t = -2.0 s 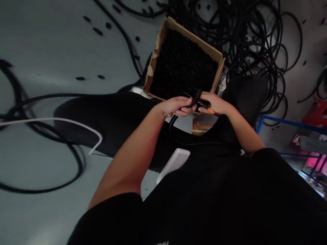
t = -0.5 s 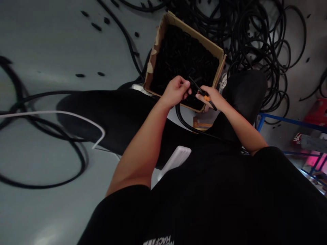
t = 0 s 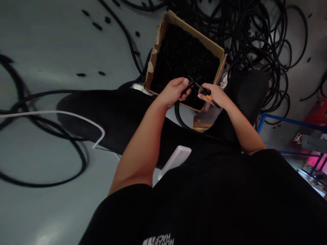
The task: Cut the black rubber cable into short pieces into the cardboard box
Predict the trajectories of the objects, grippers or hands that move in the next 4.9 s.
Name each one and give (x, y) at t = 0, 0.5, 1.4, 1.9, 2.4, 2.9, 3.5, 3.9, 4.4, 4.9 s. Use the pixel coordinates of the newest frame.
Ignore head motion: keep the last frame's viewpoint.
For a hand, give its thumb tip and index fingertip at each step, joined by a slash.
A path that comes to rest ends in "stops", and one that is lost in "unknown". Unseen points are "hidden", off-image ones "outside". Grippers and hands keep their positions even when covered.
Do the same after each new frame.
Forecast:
black scissors with orange tape: (204, 93) (203, 90) (199, 90) (204, 88) (204, 90) (204, 90) (205, 86) (206, 84) (194, 96) (127, 92)
long black rubber cable: (177, 110) (172, 110) (182, 89) (177, 109) (175, 111) (173, 112) (177, 111) (188, 99) (186, 110) (161, 114)
left hand: (195, 77)/(187, 88) (188, 70)/(185, 84) (176, 57)/(178, 63) (195, 80)/(188, 81) (194, 79)/(188, 87) (194, 81)/(189, 89) (191, 73)/(182, 75) (183, 65)/(178, 73) (195, 78)/(186, 84) (113, 50)/(109, 71)
right hand: (198, 96)/(200, 94) (195, 95)/(199, 93) (187, 94)/(190, 91) (187, 87)/(190, 86) (188, 92)/(194, 90) (193, 94)/(198, 91) (197, 88)/(201, 88) (192, 87)/(195, 81) (183, 102)/(186, 89) (200, 76)/(197, 71)

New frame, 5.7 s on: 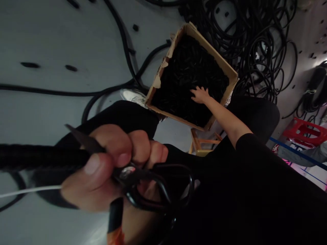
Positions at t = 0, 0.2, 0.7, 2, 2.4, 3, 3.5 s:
black scissors with orange tape: (139, 180) (143, 175) (157, 170) (159, 165) (159, 145) (196, 140) (210, 153)
long black rubber cable: (56, 158) (71, 153) (94, 147) (103, 141) (107, 115) (185, 119) (200, 149)
left hand: (126, 155)/(117, 167) (145, 158)/(133, 175) (178, 131)/(135, 151) (155, 130)/(136, 148) (134, 107)/(140, 131) (201, 120)/(187, 120) (215, 150)/(202, 143)
right hand: (192, 98)/(190, 90) (189, 89)/(187, 76) (185, 108)/(187, 99) (212, 81)/(212, 70) (218, 80)/(214, 80) (202, 141)/(192, 125) (205, 157)/(201, 138)

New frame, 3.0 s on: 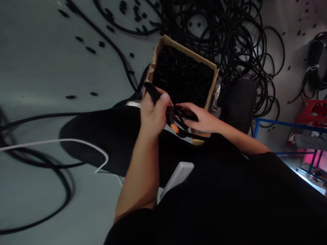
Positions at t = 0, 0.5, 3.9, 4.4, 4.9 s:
black scissors with orange tape: (176, 118) (195, 132) (199, 104) (198, 102) (203, 95)
long black rubber cable: (155, 95) (179, 125) (176, 133) (177, 134) (170, 123)
left hand: (167, 93)/(163, 101) (190, 121)/(184, 123) (188, 100)/(186, 99) (187, 102)/(185, 97) (170, 84)/(170, 85)
right hand: (184, 122)/(172, 107) (194, 139)/(184, 120) (194, 107)/(196, 107) (190, 106)/(194, 106) (189, 95)/(195, 97)

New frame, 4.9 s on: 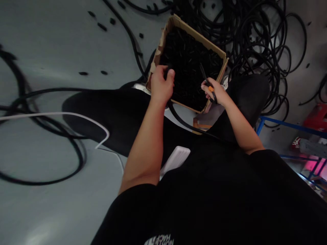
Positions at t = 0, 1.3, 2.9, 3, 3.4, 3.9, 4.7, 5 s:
black scissors with orange tape: (208, 85) (210, 101) (213, 85) (212, 86) (204, 85) stops
long black rubber cable: (173, 110) (187, 101) (180, 109) (180, 110) (182, 115) (183, 116) (180, 120) (180, 120)
left hand: (176, 69)/(176, 71) (184, 65)/(186, 72) (180, 68)/(183, 74) (184, 69)/(185, 77) (195, 80)/(191, 82) (195, 85)/(194, 83) (191, 88)/(192, 83) (191, 88)/(191, 82)
right hand: (193, 83)/(200, 87) (200, 98)/(196, 91) (199, 93)/(206, 86) (198, 93)/(208, 87) (192, 87)/(201, 91) (194, 92)/(204, 92) (198, 96)/(208, 95) (201, 94)/(207, 93)

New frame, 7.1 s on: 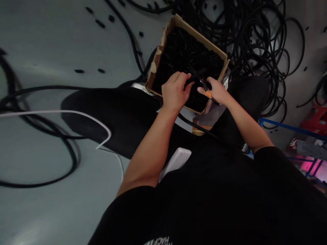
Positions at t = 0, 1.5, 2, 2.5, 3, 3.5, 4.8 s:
black scissors with orange tape: (205, 86) hidden (205, 86) (205, 87) (206, 86) (200, 91) (207, 88)
long black rubber cable: (183, 118) (185, 104) (186, 109) (185, 110) (183, 104) (191, 93) (182, 113)
left hand: (194, 81)/(191, 78) (186, 63)/(186, 70) (192, 72)/(186, 79) (196, 73)/(184, 82) (188, 68)/(184, 75) (180, 61)/(181, 70) (201, 79)/(188, 82)

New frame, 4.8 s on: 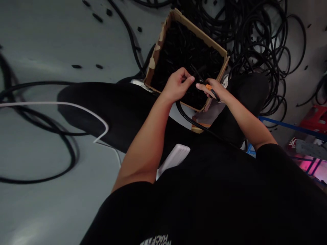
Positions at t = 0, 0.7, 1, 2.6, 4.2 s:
long black rubber cable: (180, 110) (184, 101) (183, 103) (199, 83) (179, 112)
left hand: (200, 75)/(187, 78) (190, 70)/(187, 72) (195, 73)/(185, 75) (192, 72)/(188, 74) (195, 78)/(192, 81)
right hand: (189, 85)/(204, 87) (191, 85)/(204, 87) (188, 89)/(200, 87) (188, 87)/(200, 87) (196, 92)/(201, 93)

